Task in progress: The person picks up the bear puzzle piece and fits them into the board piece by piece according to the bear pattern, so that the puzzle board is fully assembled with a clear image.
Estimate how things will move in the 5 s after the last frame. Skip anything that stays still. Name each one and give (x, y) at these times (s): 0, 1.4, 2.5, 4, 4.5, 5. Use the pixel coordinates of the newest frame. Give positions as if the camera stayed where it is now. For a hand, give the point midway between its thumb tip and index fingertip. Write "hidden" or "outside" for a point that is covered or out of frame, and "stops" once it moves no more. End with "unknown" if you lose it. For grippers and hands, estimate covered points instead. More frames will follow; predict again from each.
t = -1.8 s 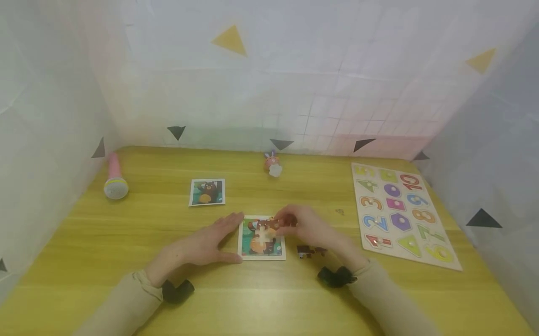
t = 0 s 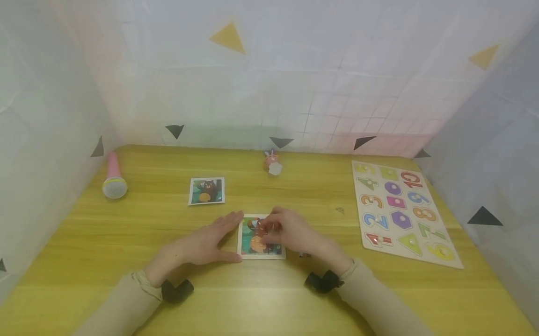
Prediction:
right hand: (265, 235) (264, 235) (301, 223) (320, 245) (323, 244) (321, 233)

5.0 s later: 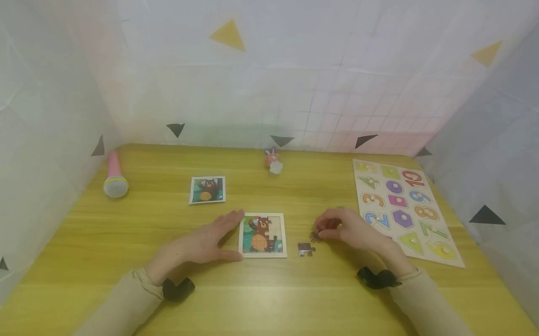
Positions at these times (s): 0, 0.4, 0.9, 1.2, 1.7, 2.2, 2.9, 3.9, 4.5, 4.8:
brown and teal jigsaw piece: (318, 234) (314, 231) (298, 229) (278, 228) (275, 230) (275, 233) stops
right hand: (322, 232) (321, 228) (306, 226) (288, 225) (281, 230) (280, 232) (278, 234) (287, 231) (310, 241) (307, 248)

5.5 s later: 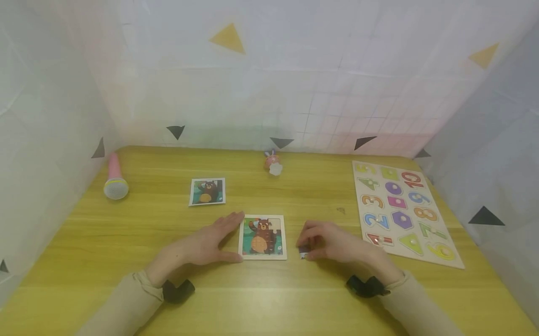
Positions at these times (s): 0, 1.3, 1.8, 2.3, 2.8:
purple and white corner jigsaw piece: (304, 251) (287, 221) (279, 220) (273, 222) hidden
right hand: (306, 254) (292, 219) (286, 219) (277, 220) unknown

